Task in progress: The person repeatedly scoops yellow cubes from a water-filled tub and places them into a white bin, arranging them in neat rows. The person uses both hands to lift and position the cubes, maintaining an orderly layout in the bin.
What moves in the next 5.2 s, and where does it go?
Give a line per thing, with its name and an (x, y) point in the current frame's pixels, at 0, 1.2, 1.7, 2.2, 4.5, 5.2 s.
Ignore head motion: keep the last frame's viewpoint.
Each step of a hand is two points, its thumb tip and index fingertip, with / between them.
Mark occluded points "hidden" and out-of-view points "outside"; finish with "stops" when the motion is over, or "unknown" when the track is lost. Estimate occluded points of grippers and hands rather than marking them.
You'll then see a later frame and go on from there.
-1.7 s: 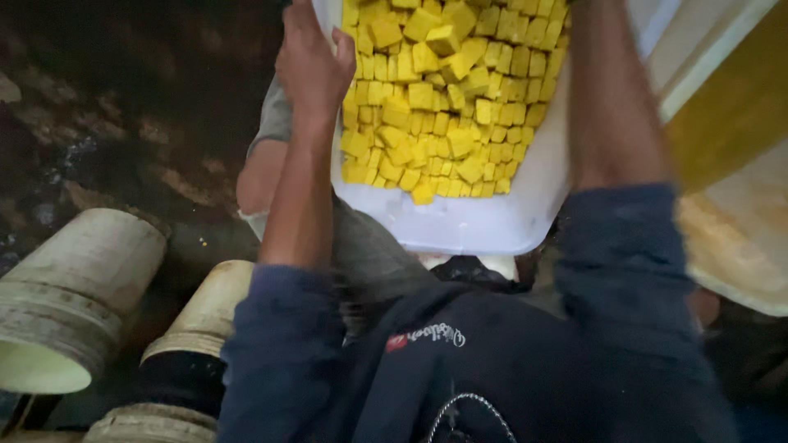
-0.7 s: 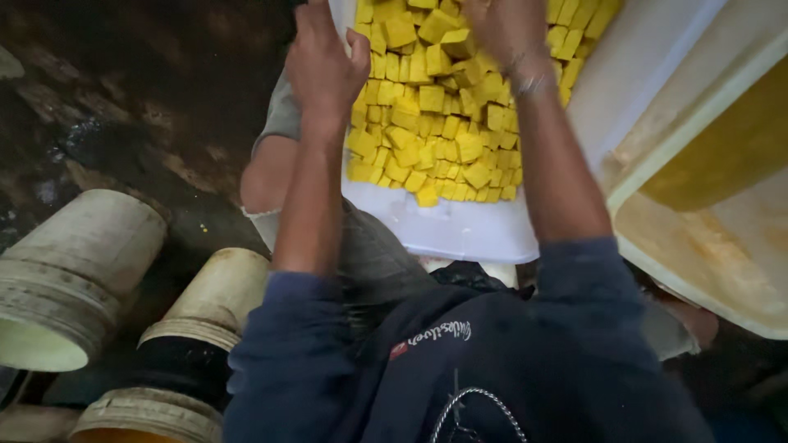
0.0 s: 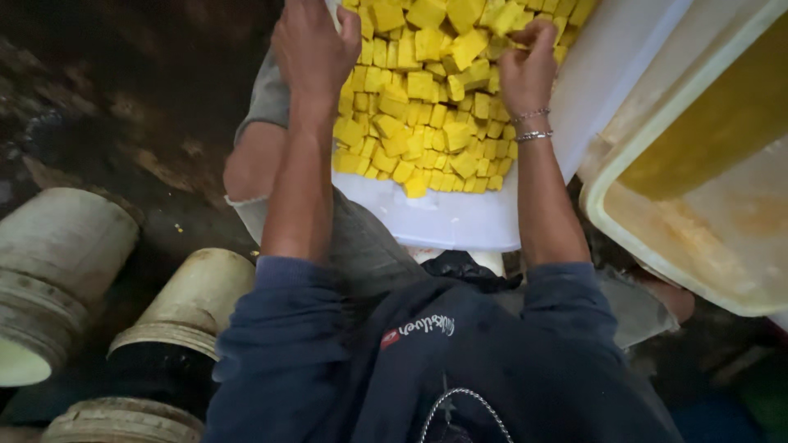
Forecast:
left hand: (341, 7)/outside (338, 6)/outside (339, 11)/outside (341, 17)/outside (356, 29)/outside (369, 28)/(352, 28)
right hand: (512, 51)/(528, 26) (437, 0)/outside unknown

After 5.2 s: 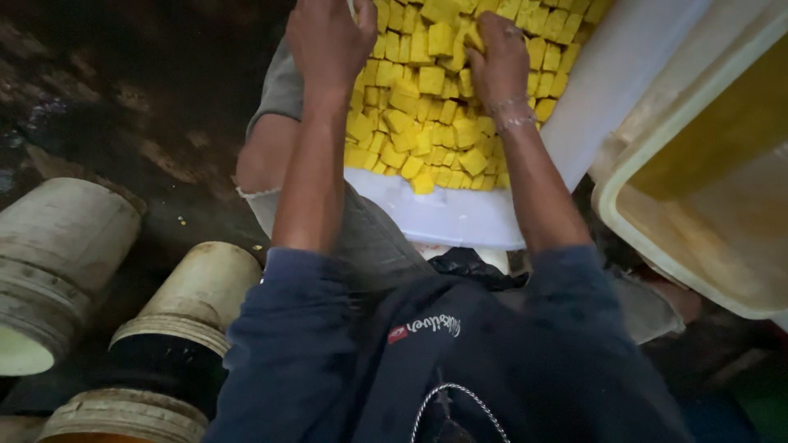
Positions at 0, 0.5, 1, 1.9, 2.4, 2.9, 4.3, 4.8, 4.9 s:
yellow cube: (475, 38) (503, 62) (490, 62) hidden hidden hidden hidden hidden hidden
yellow cube: hidden hidden hidden hidden hidden hidden (450, 57) (451, 2) outside
left hand: outside outside/(347, 1) outside (364, 6)/outside (366, 1)/outside outside outside outside outside
right hand: (474, 50)/(489, 29) (491, 65)/(516, 47) (475, 78)/(503, 53) unknown

